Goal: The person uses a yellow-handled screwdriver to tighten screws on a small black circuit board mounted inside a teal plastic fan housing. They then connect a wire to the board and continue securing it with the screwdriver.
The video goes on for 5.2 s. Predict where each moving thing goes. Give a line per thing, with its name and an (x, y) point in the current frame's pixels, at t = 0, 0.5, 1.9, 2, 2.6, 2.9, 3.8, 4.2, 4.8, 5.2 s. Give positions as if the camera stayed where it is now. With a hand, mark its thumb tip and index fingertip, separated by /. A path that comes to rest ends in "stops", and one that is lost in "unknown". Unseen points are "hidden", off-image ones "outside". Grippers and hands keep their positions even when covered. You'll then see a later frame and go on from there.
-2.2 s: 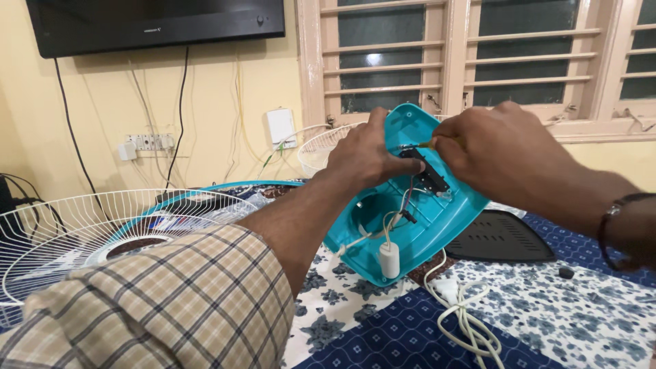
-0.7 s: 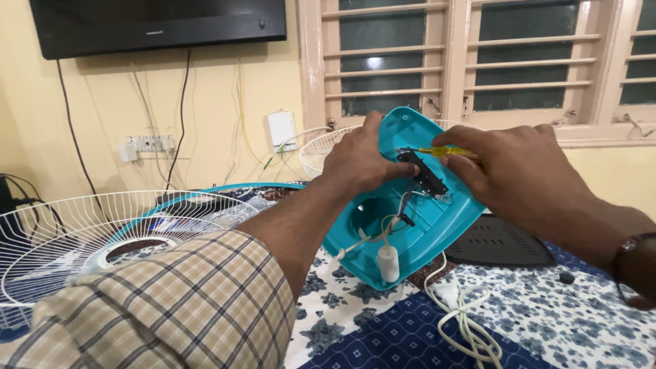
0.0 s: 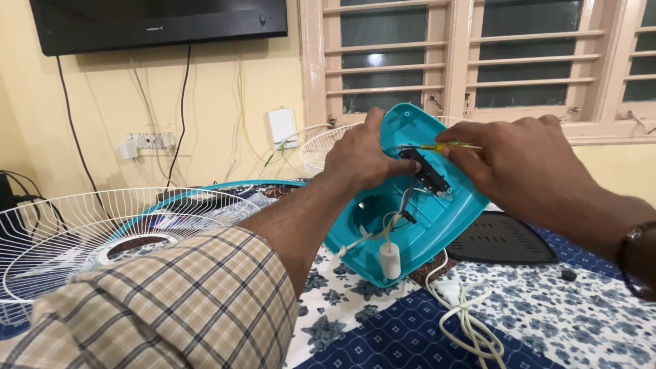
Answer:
yellow-handled screwdriver: (443, 147) (430, 151) (451, 157) (449, 155) (444, 155) (436, 151) (420, 166) (453, 162) (432, 155) (437, 155)
right hand: (445, 154)/(448, 145) (442, 146)/(439, 155) (454, 163)/(453, 145) (456, 163)/(453, 146) (456, 161)/(452, 150) (447, 148)/(447, 156) (438, 162)/(408, 177) (479, 160)/(446, 176) (443, 168)/(434, 149) (447, 168)/(439, 148)

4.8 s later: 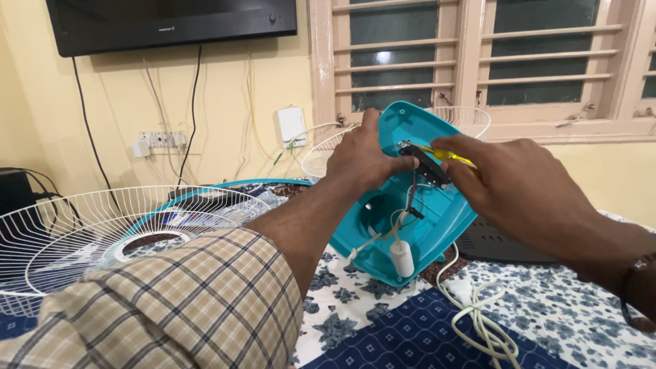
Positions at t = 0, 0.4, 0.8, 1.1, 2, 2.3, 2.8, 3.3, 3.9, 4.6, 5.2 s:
yellow-handled screwdriver: (441, 154) (446, 154) (440, 158) (440, 156) (435, 153) (435, 162) (455, 159) (457, 151) (453, 155) (450, 157) (452, 166)
left hand: (418, 167)/(380, 124) (421, 167)/(383, 124) (422, 167)/(384, 125) (422, 168)/(385, 125) (423, 168)/(385, 121) (425, 167)/(386, 122) (426, 168)/(391, 119) (427, 169)/(389, 118) (426, 167)/(390, 121) (425, 168)/(389, 117) (423, 167)/(389, 113)
right hand: (452, 167)/(443, 148) (456, 167)/(448, 147) (443, 169)/(440, 146) (449, 167)/(447, 151) (444, 155)/(442, 158) (443, 153)/(433, 171) (481, 152)/(458, 165) (467, 165)/(461, 143) (465, 169)/(459, 151) (462, 169)/(455, 152) (458, 181)/(456, 161)

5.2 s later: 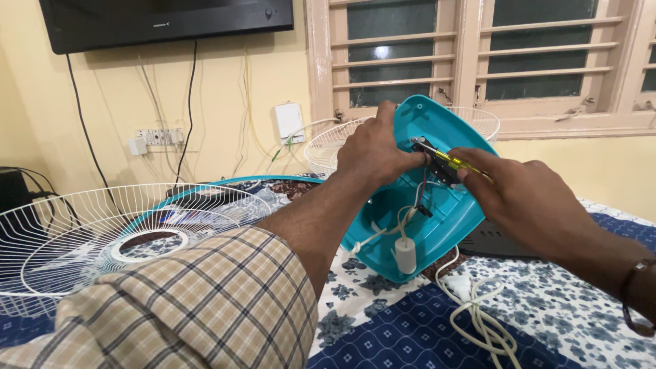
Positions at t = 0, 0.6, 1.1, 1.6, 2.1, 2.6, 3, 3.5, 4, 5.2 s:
yellow-handled screwdriver: (454, 162) (443, 152) (435, 160) (461, 147) (449, 148) (450, 146) (440, 137) (439, 143) (438, 154) (444, 157)
left hand: (425, 163)/(390, 109) (427, 165)/(392, 115) (420, 161)/(388, 121) (422, 162)/(386, 122) (430, 161)/(387, 122) (431, 160)/(387, 122) (433, 171)/(387, 119) (428, 175)/(388, 120) (426, 176)/(386, 121) (400, 174)/(374, 113)
right hand: (460, 178)/(458, 157) (454, 155)/(450, 156) (462, 164)/(433, 172) (470, 139)/(464, 163) (458, 157)/(468, 147) (453, 154)/(455, 141) (448, 143)/(453, 135) (448, 142)/(447, 149) (449, 148)/(450, 176) (448, 166)/(452, 156)

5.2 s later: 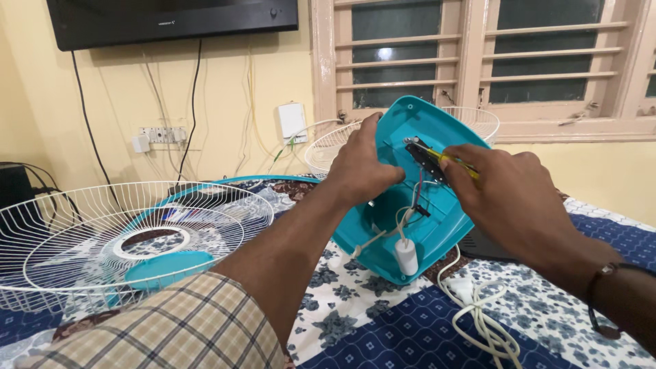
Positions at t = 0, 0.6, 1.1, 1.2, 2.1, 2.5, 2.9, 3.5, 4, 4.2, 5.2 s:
yellow-handled screwdriver: (444, 160) (438, 155) (424, 152) (424, 155) (450, 169) (448, 146) (441, 148) (442, 155) (427, 145) (427, 147) (451, 162)
left hand: (400, 176)/(376, 115) (401, 177)/(375, 116) (389, 167)/(371, 119) (388, 164)/(370, 117) (398, 163)/(370, 124) (416, 157)/(384, 111) (423, 159)/(391, 108) (420, 159)/(395, 106) (425, 160)/(396, 103) (426, 160)/(399, 104) (417, 158)/(405, 104)
right hand: (448, 169)/(453, 159) (438, 157)/(444, 160) (426, 152)/(422, 177) (433, 156)/(420, 173) (471, 171)/(467, 189) (444, 150)/(451, 140) (439, 155)/(444, 145) (442, 158)/(450, 154) (439, 142)/(448, 156) (440, 141)/(455, 171) (467, 155)/(434, 171)

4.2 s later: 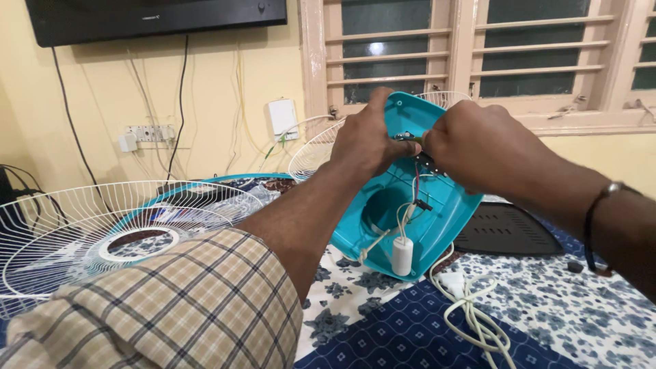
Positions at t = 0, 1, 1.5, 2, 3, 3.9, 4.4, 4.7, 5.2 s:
yellow-handled screwdriver: (420, 139) (444, 155) (450, 146) (441, 147) (430, 142) (449, 163) (450, 148) (446, 146) (446, 142)
right hand: (433, 133)/(448, 164) (460, 148)/(427, 164) (444, 150)/(446, 136) (438, 152)/(441, 141) (438, 139)/(433, 145) (470, 153)/(437, 172) (457, 162)/(455, 141) (454, 157)/(449, 136) (458, 149)/(456, 142)

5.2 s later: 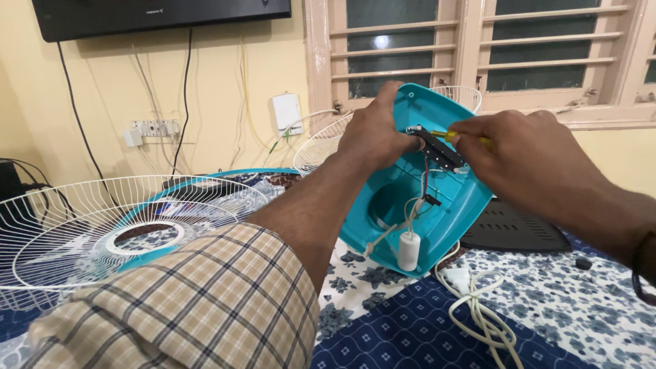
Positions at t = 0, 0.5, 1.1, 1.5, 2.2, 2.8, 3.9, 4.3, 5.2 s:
teal plastic fan housing: (415, 180) (415, 182) (414, 180) (418, 181) (413, 181) (413, 181) (412, 182) (413, 180) (397, 190)
yellow-handled screwdriver: (452, 135) (441, 136) (440, 155) (444, 156) (459, 132) (445, 131) (443, 142) (440, 151) (507, 175)
left hand: (420, 148)/(400, 89) (419, 151)/(402, 90) (418, 151)/(404, 89) (414, 150)/(402, 87) (425, 148)/(395, 89) (427, 148)/(398, 89) (417, 151)/(402, 92) (415, 148)/(401, 91) (377, 153)/(351, 110)
right hand: (465, 142)/(462, 135) (449, 136)/(448, 146) (456, 152)/(433, 165) (471, 158)/(448, 164) (456, 143)/(454, 122) (456, 140)/(443, 127) (452, 133)/(440, 154) (454, 145)/(439, 159) (527, 174)/(531, 198)

